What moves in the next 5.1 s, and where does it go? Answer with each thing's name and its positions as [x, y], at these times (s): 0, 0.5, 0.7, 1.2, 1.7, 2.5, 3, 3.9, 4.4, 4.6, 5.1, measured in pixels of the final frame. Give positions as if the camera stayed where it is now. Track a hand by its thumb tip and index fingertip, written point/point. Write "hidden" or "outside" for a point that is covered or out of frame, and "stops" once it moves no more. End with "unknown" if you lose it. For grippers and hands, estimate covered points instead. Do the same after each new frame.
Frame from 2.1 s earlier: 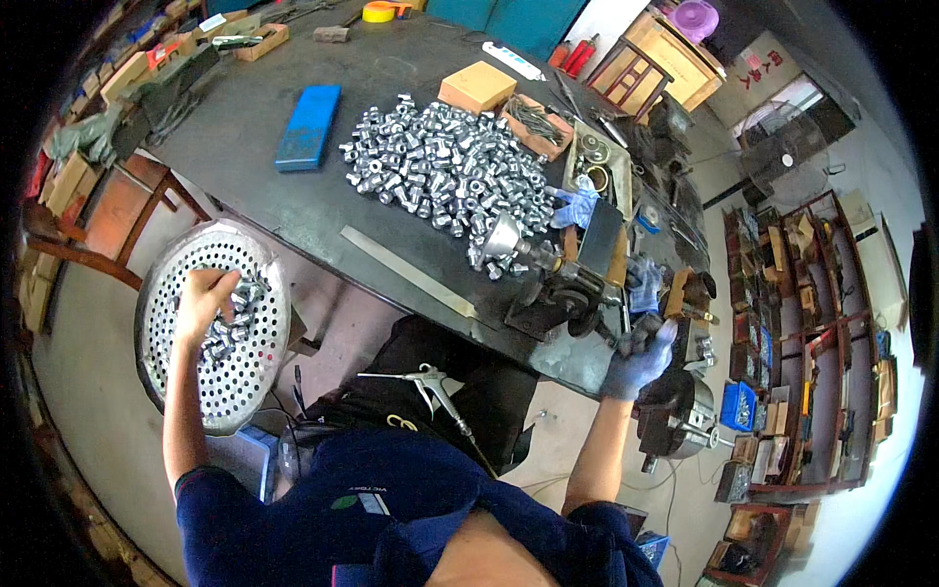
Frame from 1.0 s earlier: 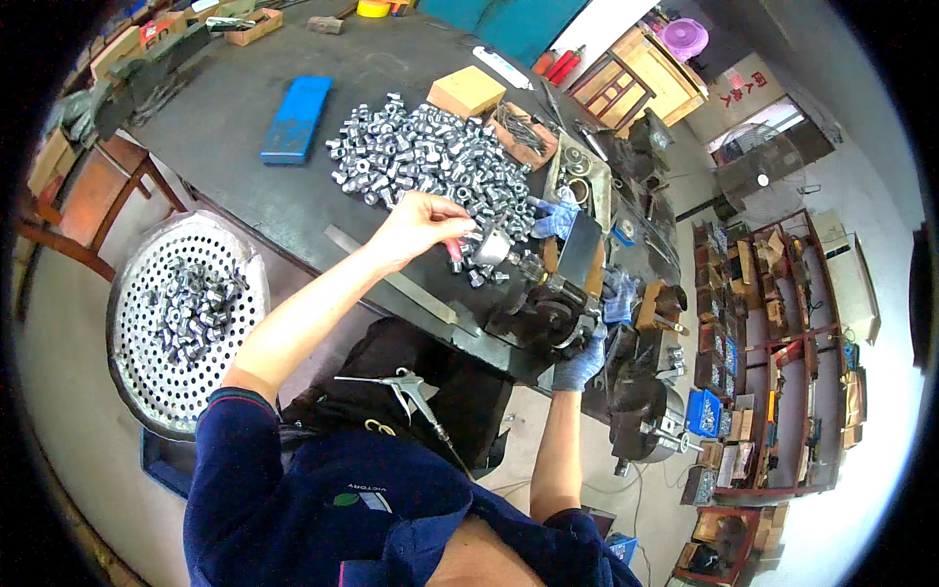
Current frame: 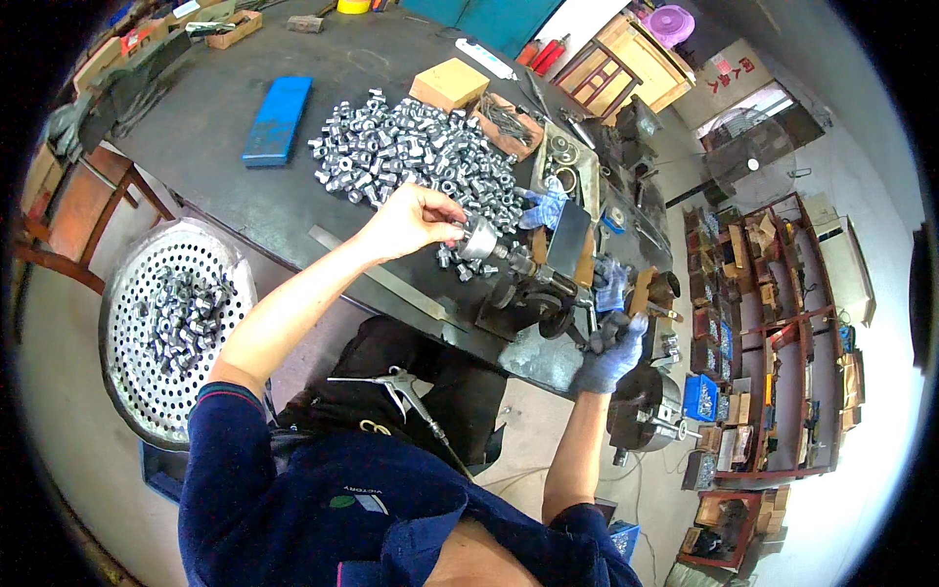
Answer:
small silver metal fitting: [459, 227] [466, 230] [461, 232] [465, 227] [461, 227] [214, 268] hidden hidden hidden hidden hidden
small silver metal fitting: hidden hidden hidden hidden hidden hidden [428, 217] [461, 228] stops
crank handle of hand-operated tapping machine: [609, 335] [601, 287] [571, 332] [606, 280] [573, 342] [574, 346] [567, 330] [589, 349] [608, 282] [572, 322] [602, 276]
left hand: [459, 235]/[465, 223] [458, 238]/[470, 220] [457, 237]/[466, 222] [472, 212]/[471, 226] [465, 212]/[465, 222] [221, 276]/[214, 263] [424, 240]/[424, 226] [458, 237]/[469, 221] [458, 237]/[469, 220] [458, 238]/[469, 222] [467, 224]/[468, 224]
right hand: [645, 318]/[620, 321] [608, 279]/[601, 272] [595, 315]/[582, 307] [627, 268]/[617, 264] [602, 324]/[588, 319] [604, 330]/[587, 330] [590, 315]/[581, 306] [619, 331]/[598, 333] [613, 271]/[605, 267] [592, 303]/[580, 294] [618, 267]/[611, 265]

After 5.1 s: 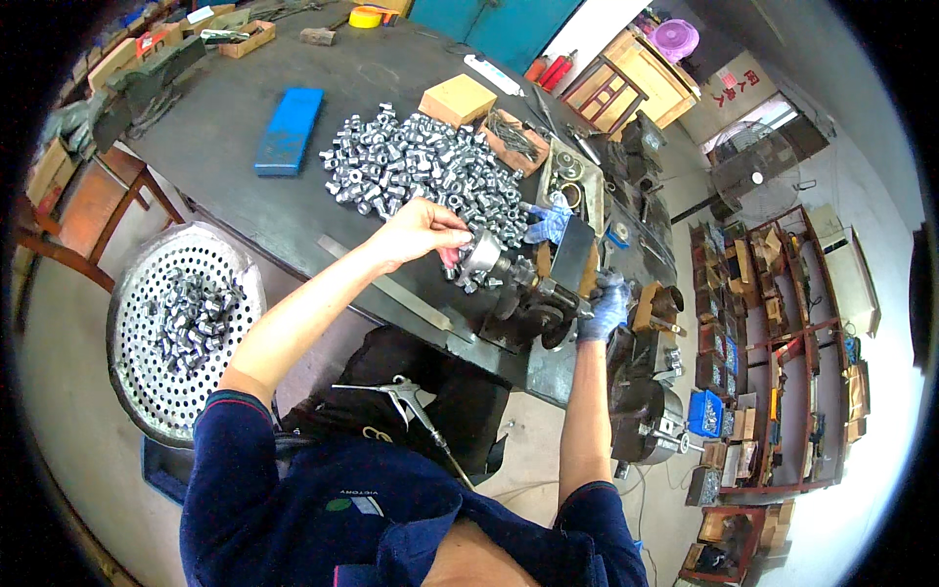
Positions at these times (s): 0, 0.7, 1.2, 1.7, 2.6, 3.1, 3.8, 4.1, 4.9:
small silver metal fitting: [465, 245] [406, 239] hidden hidden hidden hidden hidden hidden hidden
small silver metal fitting: hidden hidden hidden hidden [449, 241] [464, 244] [469, 243] [470, 244] [462, 243]
crank handle of hand-operated tapping machine: [606, 291] [586, 320] [564, 350] [564, 350] [564, 350] [568, 340] [616, 300] [574, 338] [621, 318]
left hand: [471, 238]/[472, 239] [396, 229]/[398, 229] [166, 309]/[162, 306] [315, 272]/[313, 254] [447, 255]/[453, 241] [463, 248]/[472, 238] [461, 252]/[473, 237] [463, 255]/[473, 237] [466, 232]/[457, 250]
right hand: [621, 282]/[614, 280] [578, 354]/[597, 332] [499, 549]/[500, 511] [497, 406]/[501, 385] [592, 356]/[580, 352] [600, 328]/[581, 321] [647, 290]/[628, 284] [606, 324]/[589, 317] [652, 308]/[636, 302]

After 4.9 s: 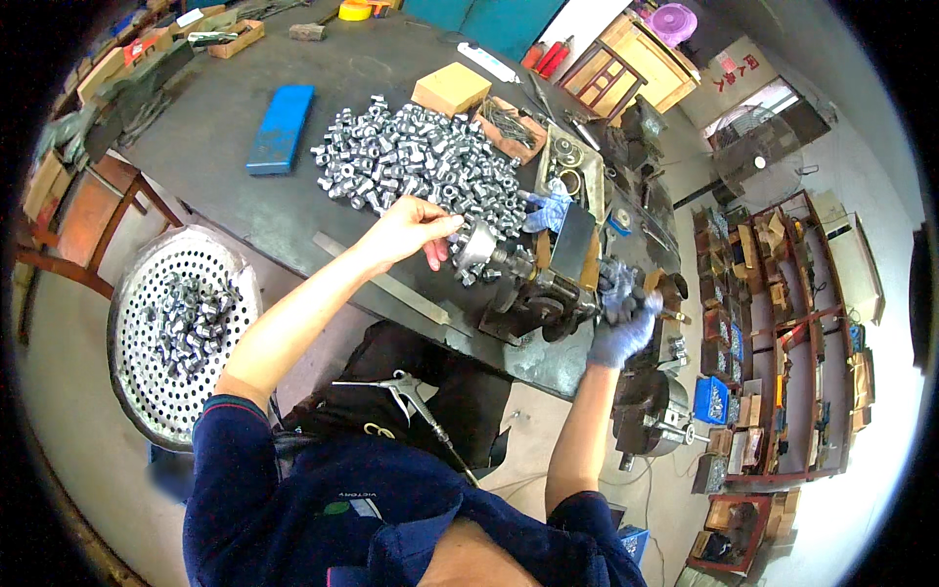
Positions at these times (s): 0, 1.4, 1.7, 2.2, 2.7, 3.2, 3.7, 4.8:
small silver metal fitting: hidden hidden [411, 222] [462, 234] [462, 235] [461, 235] [457, 237] [460, 296]
crank handle of hand-operated tapping machine: [624, 308] [572, 333] [575, 340] [575, 341] [614, 340] [619, 287] [600, 284] [594, 315]
left hand: [461, 222]/[453, 241] [408, 232]/[412, 224] [409, 243]/[403, 235] [456, 231]/[461, 225] [454, 238]/[460, 229] [451, 241]/[460, 228] [451, 241]/[461, 228] [440, 287]/[463, 280]
right hand: [656, 296]/[639, 290] [596, 321]/[582, 316] [603, 327]/[586, 327] [606, 328]/[586, 327] [651, 324]/[626, 324] [645, 270]/[627, 268] [614, 269]/[607, 267] [480, 384]/[508, 339]

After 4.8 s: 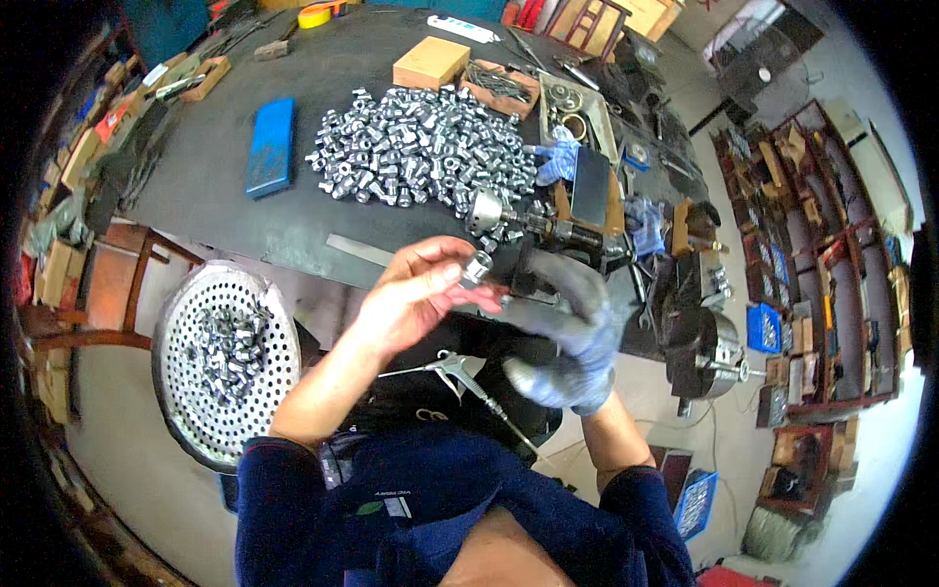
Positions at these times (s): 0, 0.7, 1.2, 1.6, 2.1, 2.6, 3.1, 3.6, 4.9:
small silver metal fitting: [477, 269] [506, 294] [527, 307] [607, 309] hidden hidden hidden hidden hidden
small silver metal fitting: hidden hidden hidden hidden hidden hidden hidden [429, 214] [470, 202]
crank handle of hand-operated tapping machine: [622, 252] [622, 252] [622, 252] [622, 252] [622, 252] [622, 252] [622, 252] [656, 246] [658, 247]
left hand: [454, 263]/[478, 251] [478, 291]/[514, 280] [502, 318]/[510, 281] [508, 312]/[514, 286] [419, 258]/[425, 250] [458, 241]/[454, 224] [478, 225]/[481, 213] [424, 214]/[428, 206] [471, 196]/[474, 198]
right hand: [512, 355]/[532, 304] [500, 378]/[498, 328] [528, 383]/[533, 339] [609, 352]/[611, 329] [696, 286]/[709, 282] [703, 284]/[718, 280] [663, 328]/[671, 324] [686, 235]/[663, 214] [687, 223]/[664, 224]

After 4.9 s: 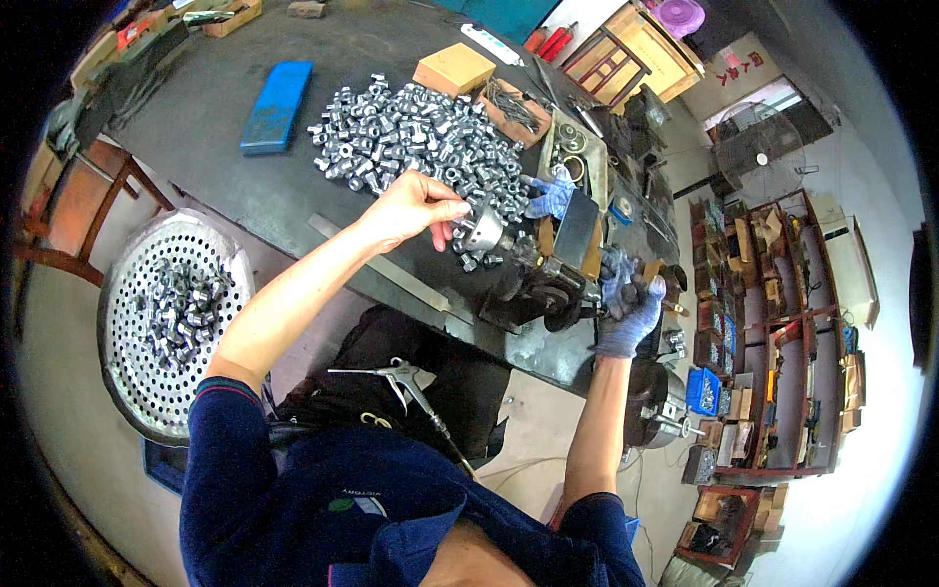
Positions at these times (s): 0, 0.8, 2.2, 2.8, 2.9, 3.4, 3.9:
small silver metal fitting: [464, 217] [468, 220] [351, 248] hidden hidden hidden hidden
crank handle of hand-operated tapping machine: [628, 298] [594, 348] [582, 314] [613, 341] [591, 351] [575, 338] [577, 341]
left hand: [467, 211]/[468, 214] [466, 225]/[472, 213] [346, 242]/[348, 237] [284, 269]/[285, 252] [377, 267]/[382, 250] [459, 273]/[461, 256] [436, 229]/[447, 208]
right hand: [662, 282]/[639, 278] [627, 328]/[609, 327] [605, 296]/[592, 290] [649, 331]/[626, 326] [626, 339]/[606, 336] [607, 327]/[585, 326] [609, 329]/[586, 325]

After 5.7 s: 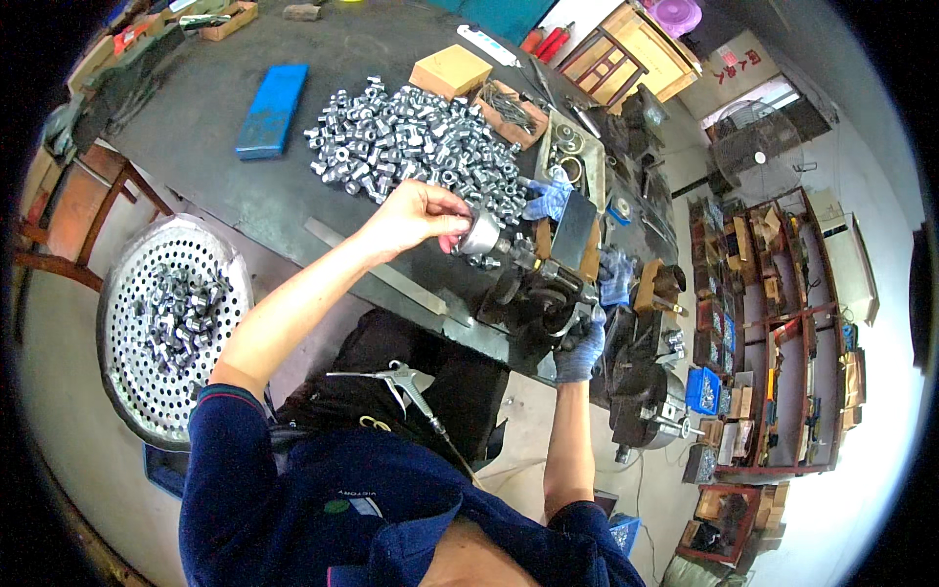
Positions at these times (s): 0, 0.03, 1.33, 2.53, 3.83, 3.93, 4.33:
crank handle of hand-operated tapping machine: [577, 332] [577, 330] [622, 321] [573, 334] [575, 324] [574, 328] [617, 274]
left hand: [464, 221]/[467, 221] [463, 219]/[465, 222] [174, 270]/[175, 268] [449, 217]/[451, 212] [462, 227]/[468, 218] [463, 228]/[468, 220] [461, 218]/[464, 213]
right hand: [597, 311]/[584, 300] [595, 304]/[581, 293] [659, 307]/[637, 301] [603, 317]/[585, 318] [597, 308]/[587, 296] [596, 312]/[586, 299] [631, 261]/[621, 258]

